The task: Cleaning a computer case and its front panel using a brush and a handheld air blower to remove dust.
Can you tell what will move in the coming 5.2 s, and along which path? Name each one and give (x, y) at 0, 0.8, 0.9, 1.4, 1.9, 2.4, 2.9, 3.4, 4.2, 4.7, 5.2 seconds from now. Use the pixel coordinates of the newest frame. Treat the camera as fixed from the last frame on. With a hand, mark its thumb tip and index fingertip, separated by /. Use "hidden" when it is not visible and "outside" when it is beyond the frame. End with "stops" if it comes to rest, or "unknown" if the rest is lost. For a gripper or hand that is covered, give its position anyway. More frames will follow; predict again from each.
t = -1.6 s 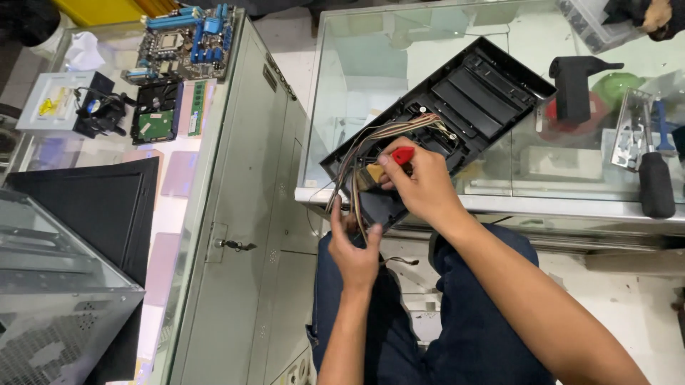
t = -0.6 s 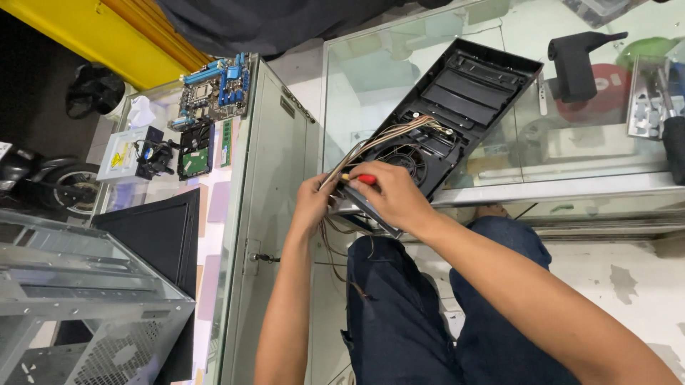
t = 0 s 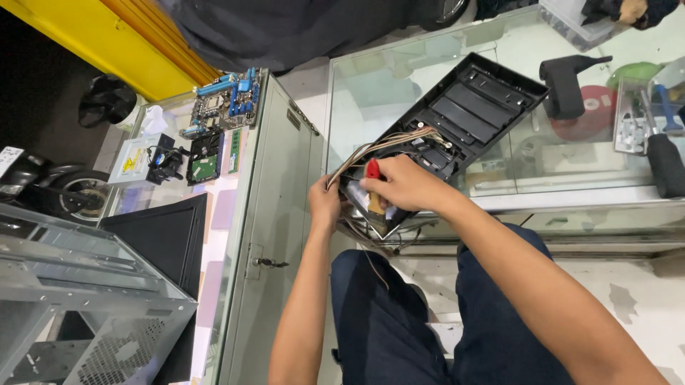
black computer case front panel: (441, 141) (439, 138) (437, 138) (421, 133) (412, 138) (407, 141) (407, 142) (402, 143) (407, 147) (414, 143) (421, 135)
paintbrush with red-tipped wooden handle: (376, 190) (368, 171) (355, 168) (401, 158) (403, 173) (431, 164) (437, 127) (408, 147) (446, 117) (441, 149) (509, 113)
left hand: (335, 178)/(344, 180) (333, 176)/(341, 175) (334, 178)/(341, 176) (340, 175)/(333, 157) (352, 173)/(351, 184) (347, 177)/(353, 182) (350, 183)/(356, 185) (350, 188)/(355, 185) (355, 186)/(357, 187) (359, 175)/(350, 163) (394, 154)/(382, 126)
right hand: (361, 185)/(373, 194) (362, 164)/(363, 172) (351, 169)/(348, 171) (402, 143)/(398, 154) (405, 157)/(403, 170) (426, 147)/(428, 159) (442, 107)/(441, 121) (402, 133)/(410, 143) (453, 93)/(452, 105) (444, 120)/(441, 139) (530, 86)/(518, 103)

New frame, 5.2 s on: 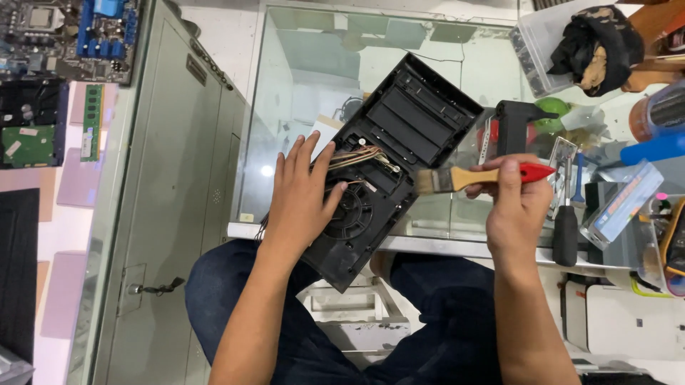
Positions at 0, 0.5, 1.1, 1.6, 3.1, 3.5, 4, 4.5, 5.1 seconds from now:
black computer case front panel: (379, 169) (377, 164) (390, 154) (397, 153) (394, 158) (393, 156) (386, 157) (384, 164) (353, 151)
paintbrush with red-tipped wooden handle: (482, 176) (497, 176) (522, 166) (525, 170) (444, 164) (429, 176) (410, 181) (452, 177) (425, 188)
left hand: (342, 185)/(332, 145) (370, 216)/(366, 174) (394, 227)/(395, 196) (386, 203)/(382, 176) (346, 156)/(345, 138) (338, 157)/(335, 125) (332, 156)/(333, 147) (330, 159)/(324, 141) (311, 173)/(299, 138)
right hand: (514, 159)/(492, 165) (525, 153)/(514, 163) (559, 147)/(539, 158) (555, 157)/(531, 161) (448, 158)/(439, 159) (430, 170)/(427, 176) (410, 173)/(405, 175) (465, 139)/(453, 161) (407, 154)/(405, 173)

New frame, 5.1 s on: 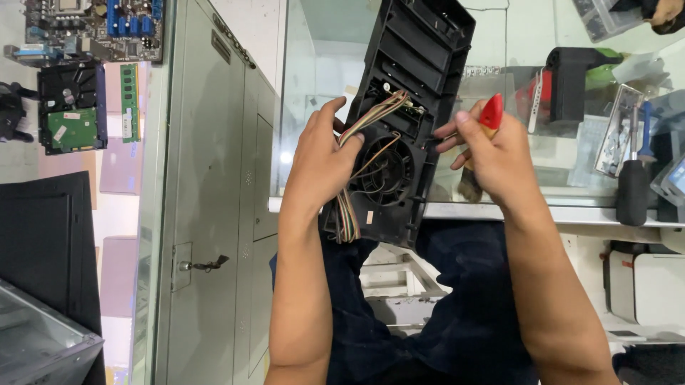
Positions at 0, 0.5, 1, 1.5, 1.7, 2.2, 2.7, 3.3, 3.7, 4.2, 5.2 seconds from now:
black computer case front panel: (401, 112) (404, 124) (393, 125) (390, 126) (393, 125) (410, 122) (464, 103) (472, 91) (470, 91) (477, 95) (474, 56)
paintbrush with red-tipped wooden handle: (481, 148) (496, 148) (470, 174) (464, 182) (466, 183) (480, 175) (534, 122) (546, 137) (542, 137) (565, 139) (570, 120)
left hand: (358, 139)/(341, 104) (370, 145)/(352, 100) (336, 132)/(338, 107) (330, 133)/(338, 116) (333, 135)/(341, 119) (355, 138)/(349, 108) (455, 155)/(456, 92) (481, 173)/(450, 100) (474, 173)/(464, 99) (482, 161)/(472, 118) (403, 150)/(387, 100)
right hand: (459, 112)/(456, 134) (464, 133)/(457, 146) (446, 179)/(451, 180) (440, 184)/(446, 186) (445, 187)/(447, 187) (440, 168)/(436, 158) (507, 115)/(490, 109) (506, 135)/(501, 121) (500, 133)/(490, 127) (524, 133)/(514, 130) (540, 110)/(525, 107)

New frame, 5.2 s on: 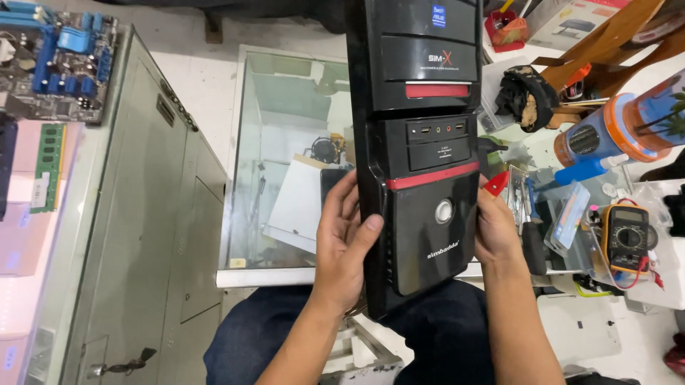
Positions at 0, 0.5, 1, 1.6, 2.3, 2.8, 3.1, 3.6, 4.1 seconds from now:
black computer case front panel: (422, 139) (396, 144) (394, 147) (353, 161) (338, 165) (336, 163) (338, 167) (316, 169) (290, 177)
paintbrush with red-tipped wooden handle: (492, 190) (467, 190) (465, 191) (419, 208) (431, 251) (463, 257) (452, 281) (393, 286) (398, 282)
left hand: (378, 217)/(357, 171) (380, 218)/(355, 170) (380, 215)/(354, 168) (366, 208)/(327, 166) (358, 195)/(313, 166) (357, 196)/(314, 166) (353, 198)/(311, 167) (310, 188)/(285, 168) (267, 194)/(256, 179)
right hand: (469, 182)/(458, 179) (453, 179)/(440, 173) (449, 178)/(435, 172) (404, 181)/(389, 175) (419, 238)/(413, 248) (447, 241)/(434, 244) (437, 277)/(427, 276) (383, 291)/(378, 280) (390, 290)/(380, 277)

